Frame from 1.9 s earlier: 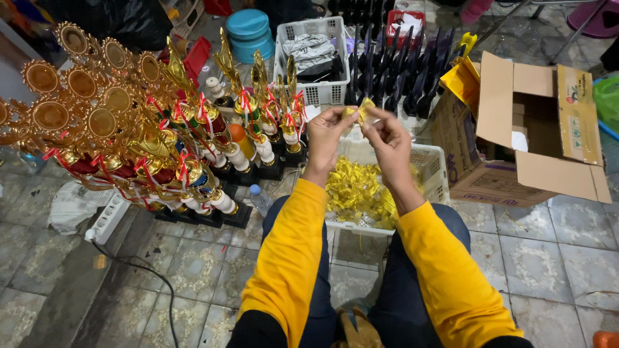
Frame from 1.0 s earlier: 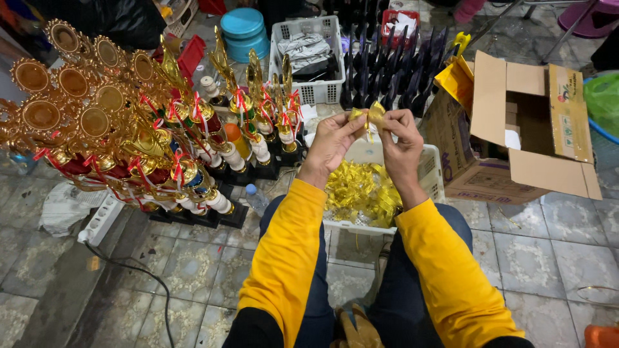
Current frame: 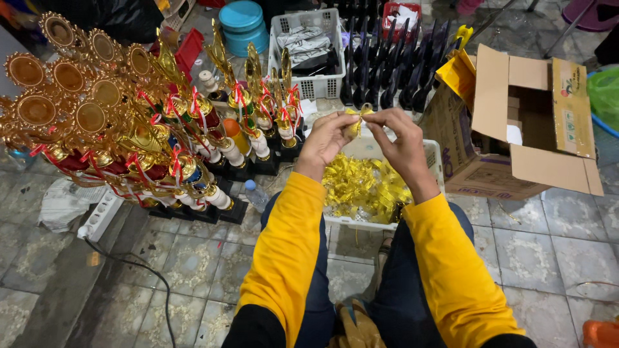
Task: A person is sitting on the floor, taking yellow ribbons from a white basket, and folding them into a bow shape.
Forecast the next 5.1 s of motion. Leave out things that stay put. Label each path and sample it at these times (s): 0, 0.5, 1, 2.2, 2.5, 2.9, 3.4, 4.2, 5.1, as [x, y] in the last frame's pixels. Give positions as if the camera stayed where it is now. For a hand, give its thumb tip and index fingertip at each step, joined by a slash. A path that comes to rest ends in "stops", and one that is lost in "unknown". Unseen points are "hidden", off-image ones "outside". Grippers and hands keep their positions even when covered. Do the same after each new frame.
yellow ribbon bow: [359, 118] [361, 117] [370, 121] [362, 111] [364, 109] [372, 106] [376, 112] [366, 118] [372, 119]
left hand: [358, 119]/[353, 115] [367, 118]/[365, 114] [376, 128]/[374, 121] [366, 118]/[364, 114] [368, 113]/[366, 113] [367, 114]/[365, 119] [373, 123]/[370, 120] [364, 117]/[368, 118] [361, 116]/[358, 94]
right hand: [368, 120]/[365, 115] [378, 114]/[387, 100] [382, 112]/[383, 114] [370, 122]/[374, 121] [376, 118]/[380, 114] [372, 120]/[372, 121] [376, 119]/[379, 122] [377, 124]/[378, 123] [380, 122]/[381, 130]

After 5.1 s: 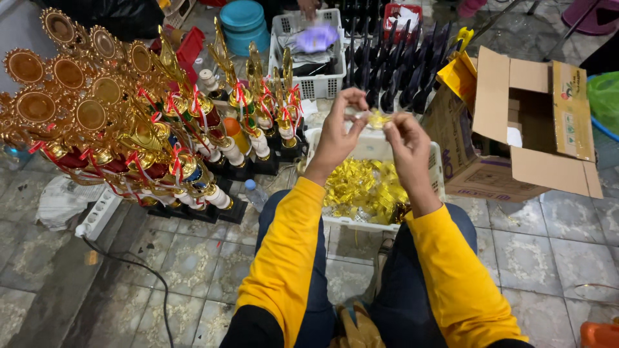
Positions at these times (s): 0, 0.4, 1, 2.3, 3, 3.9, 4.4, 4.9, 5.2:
yellow ribbon bow: [378, 120] [389, 114] [377, 117] [377, 116] [366, 118] hidden hidden hidden hidden
left hand: [366, 117]/[364, 95] [380, 121]/[382, 114] [374, 119]/[376, 113] [375, 119]/[375, 114] [369, 120]/[366, 117] [356, 133]/[351, 119] [366, 140]/[363, 128] stops
right hand: [386, 123]/[387, 132] [389, 121]/[392, 122] [375, 128]/[378, 120] [376, 131]/[378, 126] [368, 134]/[371, 125] [366, 209]/[372, 198] [387, 204]/[389, 195] [385, 199]/[388, 193] [399, 157]/[399, 156]

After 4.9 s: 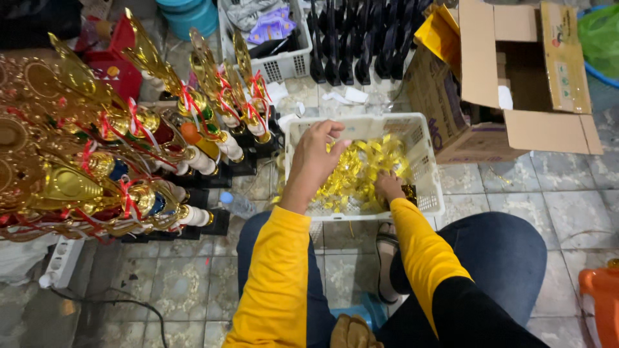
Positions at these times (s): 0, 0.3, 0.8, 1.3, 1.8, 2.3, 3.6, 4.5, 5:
yellow ribbon bow: hidden hidden [363, 109] [350, 109] [349, 106] [347, 108] [341, 97] [352, 110] [353, 114]
left hand: [348, 144]/[343, 130] [345, 139]/[339, 128] [344, 111]/[353, 116] [349, 124]/[352, 112] [342, 117]/[344, 108] [360, 124]/[351, 115] [350, 117]/[342, 108] [359, 125]/[353, 117] [356, 123]/[344, 105]
right hand: [373, 181]/[376, 173] [383, 138]/[382, 135] [372, 112]/[363, 89] [354, 111]/[356, 105] [356, 109]/[361, 92] [356, 107]/[365, 87] [354, 119]/[364, 81] [354, 123]/[354, 88] [354, 124]/[357, 96]

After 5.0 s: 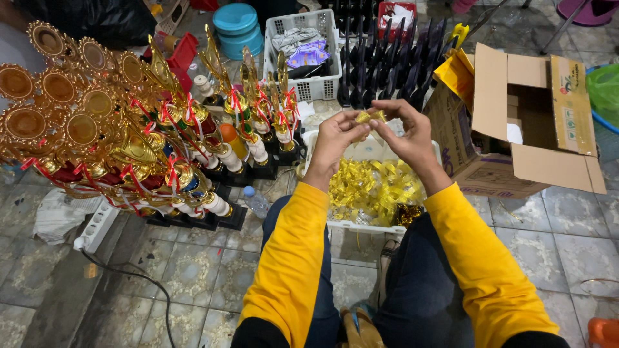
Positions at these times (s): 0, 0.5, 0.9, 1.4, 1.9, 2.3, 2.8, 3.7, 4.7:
yellow ribbon bow: [369, 117] [367, 113] [360, 116] [353, 110] [349, 110] [361, 111] [358, 111] [366, 113] [369, 116]
left hand: [371, 126]/[363, 113] [369, 121]/[363, 115] [362, 121]/[354, 116] [354, 115]/[348, 112] [351, 117]/[344, 115] [361, 116]/[352, 111] [355, 112]/[355, 115] [367, 120]/[359, 113] [362, 115]/[361, 112]
right hand: [369, 122]/[373, 100] [375, 120]/[380, 92] [402, 158]/[404, 148] [404, 217]/[406, 216] [421, 197]/[424, 200] [427, 106]/[431, 101] [369, 120]/[372, 115] [362, 122]/[370, 109] [363, 125]/[369, 122]

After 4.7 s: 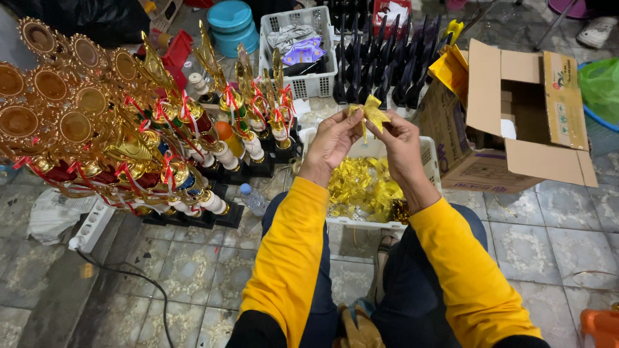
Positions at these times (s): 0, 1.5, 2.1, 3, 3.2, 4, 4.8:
left hand: [362, 113]/[360, 109] [362, 115]/[358, 113] [367, 118]/[362, 114] [365, 111]/[362, 119] [368, 114]/[364, 119] [377, 120]/[375, 114] [372, 120]/[373, 114]
right hand: [363, 122]/[369, 119] [367, 126]/[364, 120] [369, 126]/[368, 122] [372, 117]/[369, 120] [373, 118]/[371, 119] [377, 125]/[380, 127] [380, 118]/[380, 118]

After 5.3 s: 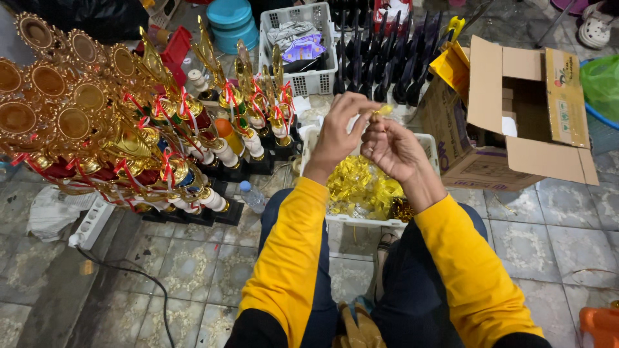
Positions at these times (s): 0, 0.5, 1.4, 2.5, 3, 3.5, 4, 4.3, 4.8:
yellow ribbon bow: [380, 112] [369, 107] [370, 104] [363, 103] [364, 108] [370, 117] hidden hidden hidden
left hand: [369, 113]/[380, 105] [371, 112]/[371, 106] [370, 107]/[367, 109] [366, 109]/[363, 104] [373, 109]/[367, 107] [378, 120]/[375, 118] [356, 118]/[341, 103] [353, 116]/[340, 102] [351, 118]/[341, 101]
right hand: [380, 123]/[380, 121] [379, 114]/[384, 104] [372, 118]/[385, 105] [365, 123]/[371, 119] [366, 127]/[369, 121] [378, 111]/[379, 115] [383, 177]/[382, 174] [377, 179]/[381, 165] [384, 204]/[384, 203]

